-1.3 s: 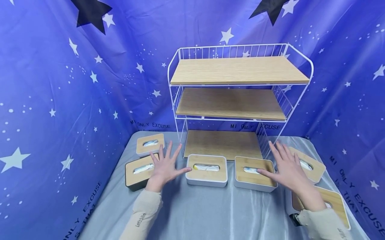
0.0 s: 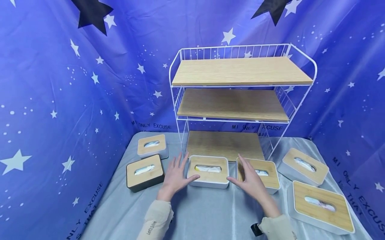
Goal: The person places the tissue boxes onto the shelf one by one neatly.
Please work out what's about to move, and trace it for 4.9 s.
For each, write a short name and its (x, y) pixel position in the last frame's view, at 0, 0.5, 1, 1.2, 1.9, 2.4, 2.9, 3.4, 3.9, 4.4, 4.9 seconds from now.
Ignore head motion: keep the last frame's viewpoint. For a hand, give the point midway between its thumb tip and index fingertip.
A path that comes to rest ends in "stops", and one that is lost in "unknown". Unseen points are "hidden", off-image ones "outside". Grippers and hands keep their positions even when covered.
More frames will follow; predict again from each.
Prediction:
white tissue box with wooden lid: (208, 171) (208, 171) (208, 171) (208, 171) (208, 171) (208, 171) (207, 162) (206, 153) (207, 151) (208, 148) (207, 145)
left hand: (196, 165) (195, 165) (194, 169) (194, 170) (195, 174) (194, 173) (193, 164) (192, 155) (194, 153) (195, 150) (195, 149)
right hand: (237, 167) (231, 170) (229, 173) (228, 175) (228, 180) (229, 180) (229, 172) (228, 161) (228, 155) (227, 152) (225, 151)

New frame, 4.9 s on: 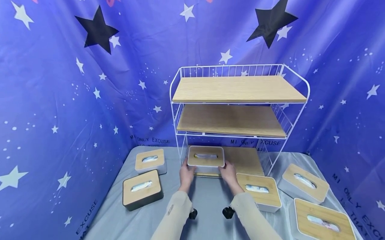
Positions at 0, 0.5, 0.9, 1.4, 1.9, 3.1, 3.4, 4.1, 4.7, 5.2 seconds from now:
white tissue box with wooden lid: (259, 191) (259, 191) (259, 191) (259, 191) (259, 191) (258, 192) (258, 192) (255, 191) (252, 184) (249, 178)
left hand: (193, 163) (195, 165) (199, 171) (207, 176) (225, 182) (243, 195) (242, 196) (239, 194) (237, 188) (234, 181)
right hand: (224, 165) (225, 165) (226, 169) (231, 173) (244, 177) (281, 195) (282, 201) (278, 202) (276, 195) (271, 187)

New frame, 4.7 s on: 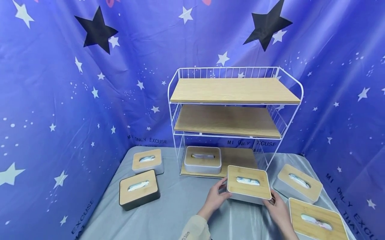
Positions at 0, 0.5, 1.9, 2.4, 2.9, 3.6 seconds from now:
white tissue box with wooden lid: (248, 184) (245, 178) (243, 172) (242, 167) (242, 164) (242, 164)
left hand: (233, 188) (230, 181) (228, 178) (228, 177) (229, 175) (232, 179)
right hand: (271, 195) (267, 187) (265, 185) (262, 181) (259, 178) (260, 182)

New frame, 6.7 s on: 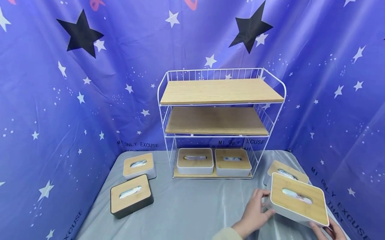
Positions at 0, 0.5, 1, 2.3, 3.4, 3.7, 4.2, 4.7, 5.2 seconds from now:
white tissue box with wooden lid: (298, 201) (288, 187) (272, 173) (216, 133) (197, 121) (195, 119) stops
left hand: (277, 204) (267, 189) (250, 177) (196, 143) (183, 130) (182, 130) (182, 133) (192, 148) (206, 167)
right hand: (322, 218) (317, 204) (301, 189) (243, 142) (219, 130) (216, 129) (218, 134) (238, 147) (283, 170)

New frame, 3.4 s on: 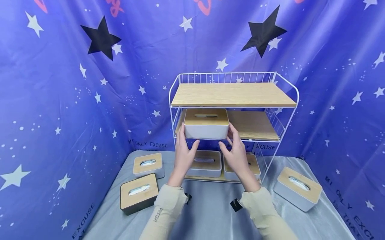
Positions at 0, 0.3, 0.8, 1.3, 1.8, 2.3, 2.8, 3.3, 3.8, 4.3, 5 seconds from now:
gray tissue box with wooden lid: (297, 188) (297, 188) (297, 188) (297, 188) (297, 188) (297, 188) (309, 188) (301, 194) (288, 196) (269, 192) (260, 182)
left hand: (193, 131) (191, 131) (192, 135) (201, 150) (214, 169) (216, 180) (216, 188) (217, 190) (222, 191) (234, 189) (240, 185)
right hand: (228, 133) (225, 131) (227, 137) (247, 150) (294, 177) (328, 191) (319, 191) (315, 196) (309, 197) (288, 192) (280, 184)

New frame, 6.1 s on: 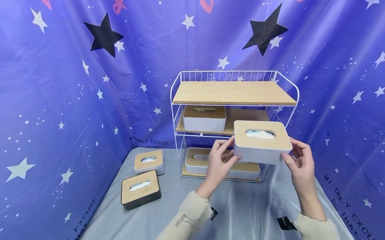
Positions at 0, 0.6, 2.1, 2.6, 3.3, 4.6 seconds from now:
gray tissue box with wooden lid: (261, 141) (257, 128) (256, 120) stops
left hand: (241, 146) (239, 130) (239, 132) (231, 148) (184, 171) (121, 190)
right hand: (291, 147) (283, 133) (274, 133) (262, 151) (240, 175) (207, 183)

